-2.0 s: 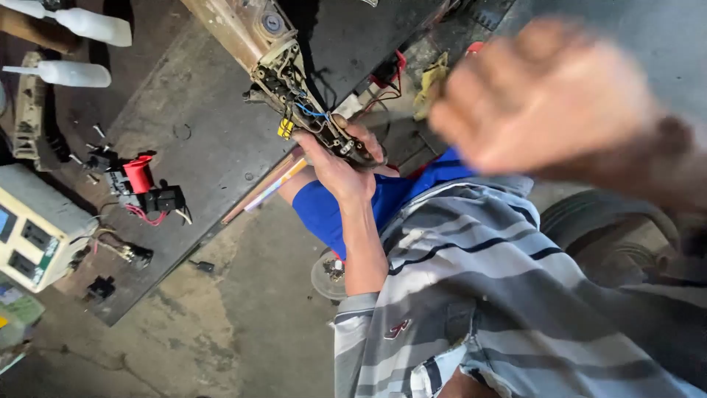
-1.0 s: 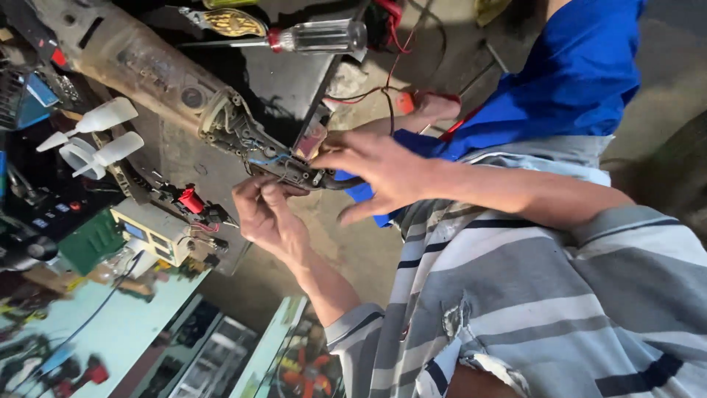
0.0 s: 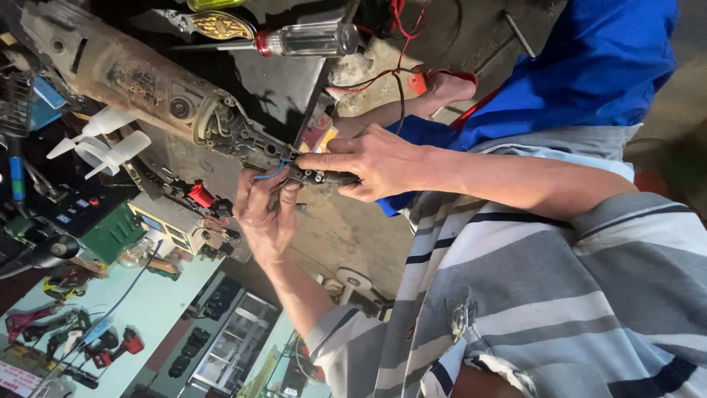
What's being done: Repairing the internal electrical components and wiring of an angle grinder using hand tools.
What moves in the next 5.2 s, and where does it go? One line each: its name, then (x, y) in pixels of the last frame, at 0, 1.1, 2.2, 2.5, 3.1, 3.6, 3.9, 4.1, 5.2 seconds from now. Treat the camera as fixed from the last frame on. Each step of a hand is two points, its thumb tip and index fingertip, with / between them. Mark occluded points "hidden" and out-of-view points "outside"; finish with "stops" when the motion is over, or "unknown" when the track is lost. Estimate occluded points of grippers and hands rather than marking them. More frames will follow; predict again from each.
angle grinder with open handle: (160, 94) (154, 94) (179, 111) (179, 119) (203, 120) (193, 131) (199, 132) stops
left hand: (285, 182)/(283, 170) (268, 172)/(233, 176) (281, 168)/(264, 160) (272, 175)/(258, 168) (254, 191)/(258, 189) (261, 195)/(257, 193) (271, 189)/(266, 188) (275, 186)/(269, 187) (277, 216)/(271, 199)
right hand: (347, 171)/(291, 160) (343, 177)/(292, 166) (281, 164)/(278, 168) (293, 192)/(290, 192) (267, 228)/(267, 225) (246, 190)/(242, 192) (247, 202)/(242, 195) (257, 198)/(255, 193) (266, 201)/(253, 199)

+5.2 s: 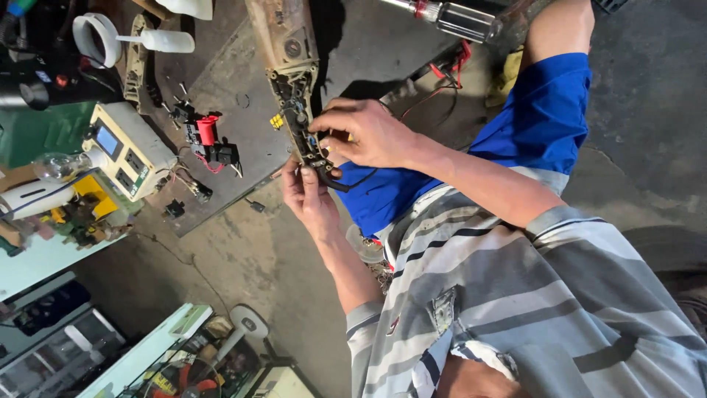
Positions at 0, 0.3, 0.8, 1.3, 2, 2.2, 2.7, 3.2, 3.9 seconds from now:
angle grinder with open handle: (287, 55) (291, 55) (291, 59) (293, 62) (284, 72) (284, 66) (284, 59) (281, 53) (278, 41)
left hand: (303, 169)/(300, 153) (304, 169)/(299, 151) (304, 171)/(300, 153) (307, 169)/(297, 152) (301, 145)/(299, 137) (303, 153)/(298, 150) (312, 157)/(310, 156) (300, 131)/(295, 123) (298, 135)/(297, 133)
right hand: (325, 138)/(317, 129) (318, 158)/(305, 135) (309, 157)/(300, 149) (292, 137)/(296, 129) (310, 138)/(313, 135) (308, 126)/(308, 129) (295, 123)/(298, 121) (303, 118)/(295, 116) (350, 70)/(353, 77)

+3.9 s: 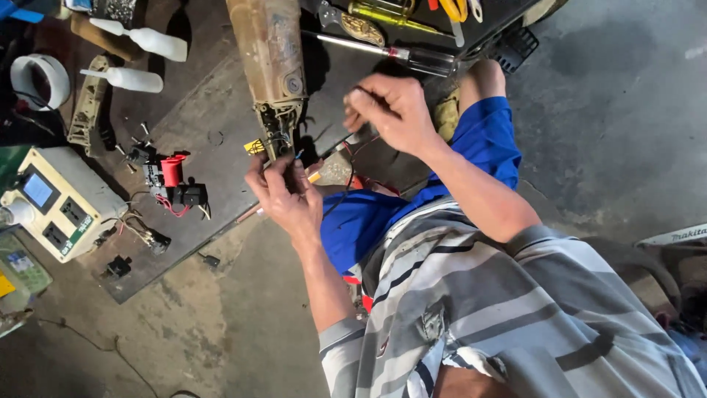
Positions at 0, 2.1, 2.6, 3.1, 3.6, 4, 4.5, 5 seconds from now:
angle grinder with open handle: (274, 75) (286, 80) (282, 86) (281, 94) (283, 96) stops
red-handled wire stripper: hidden hidden (483, 118) (373, 167) (344, 175) stops
left hand: (291, 163)/(290, 161) (310, 161)/(307, 153) (303, 162)/(300, 154) (303, 169)/(305, 160) (305, 166)/(307, 162) (306, 170)/(307, 168) stops

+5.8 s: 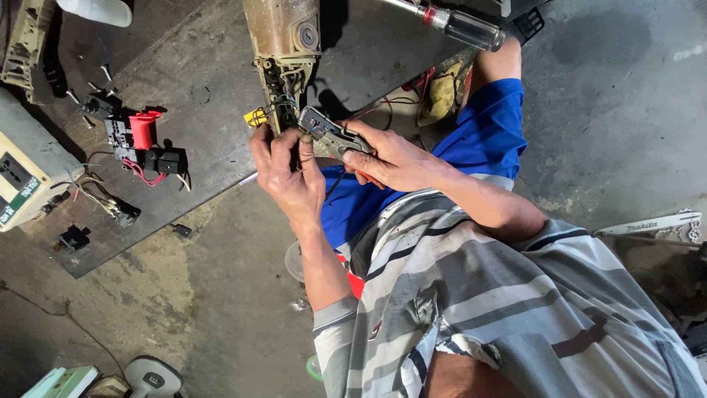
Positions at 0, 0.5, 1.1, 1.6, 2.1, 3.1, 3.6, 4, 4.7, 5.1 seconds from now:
angle grinder with open handle: (284, 48) (285, 47) (285, 46) (283, 40) (285, 39) (294, 30) (285, 40) (287, 40) (267, 32) (269, 29)
left hand: (303, 137)/(303, 139) (302, 135)/(301, 133) (303, 135)/(301, 131) (302, 133)/(301, 130) (305, 130)/(304, 127) (324, 135)/(322, 123) (316, 129)/(315, 125) (305, 133)/(317, 124) (293, 126)/(296, 120) (289, 133)/(275, 120)
right hand: (350, 157)/(331, 132) (348, 157)/(330, 133) (347, 154)/(331, 132) (340, 150)/(336, 155) (339, 154)/(337, 165) (391, 87)/(388, 58) (327, 129)/(327, 121) (333, 124)/(345, 135) (388, 185)/(385, 172) (301, 102)/(283, 99)

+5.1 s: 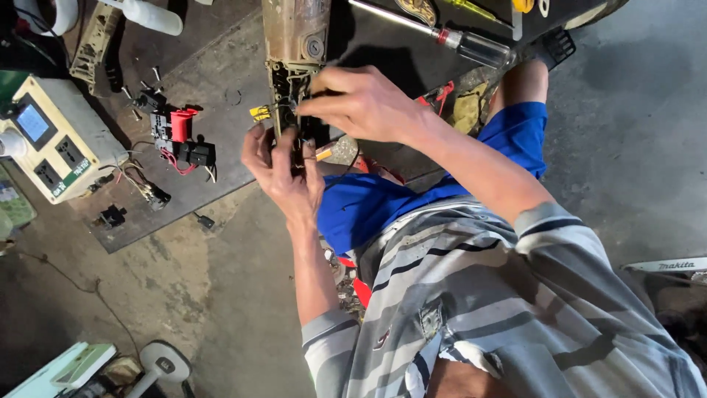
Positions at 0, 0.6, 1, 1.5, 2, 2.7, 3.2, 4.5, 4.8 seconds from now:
left hand: (306, 141)/(295, 129) (291, 109)/(284, 106) (288, 125)/(283, 114) (280, 111)/(277, 113) (284, 110)/(280, 113) (289, 133)/(287, 125) (286, 118)/(286, 118) stops
right hand: (319, 114)/(304, 111) (302, 95)/(277, 83) (295, 127)/(281, 90) (292, 93)/(317, 99) (294, 105)/(287, 104) (294, 106)/(308, 103) (297, 107)/(289, 107) (295, 111)/(288, 104) (298, 110)/(293, 108)

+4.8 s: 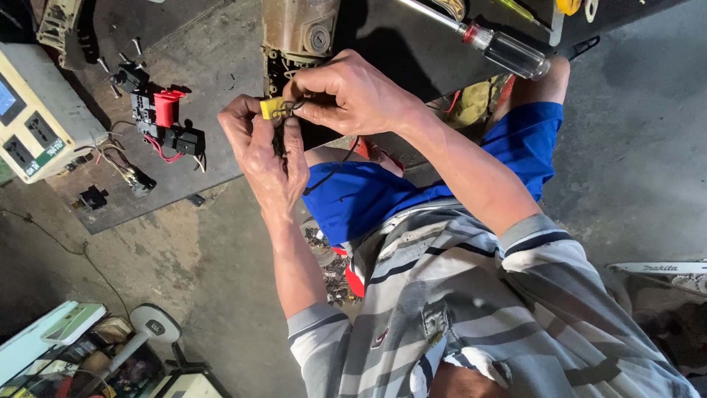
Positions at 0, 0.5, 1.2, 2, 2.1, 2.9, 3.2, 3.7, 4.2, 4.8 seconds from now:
angle grinder with open handle: (298, 44) (299, 44) (298, 44) (299, 42) (300, 42) (296, 46) (297, 47) (289, 52) stops
left hand: (287, 117)/(280, 118) (286, 118)/(280, 111) (286, 113)/(286, 110) (289, 114)/(288, 110) (289, 117)/(290, 111) (287, 114)/(289, 117) (286, 113)/(289, 114) (281, 124)/(290, 112) (277, 137)/(287, 129) (292, 133)/(298, 129)
right hand: (299, 106)/(293, 104) (298, 107)/(282, 99) (298, 105)/(294, 103) (306, 123)/(286, 111) (303, 139)/(293, 125) (305, 103)/(303, 99) (304, 112)/(310, 107) (302, 128)/(288, 119) (296, 119)/(300, 118) (314, 133)/(319, 134)

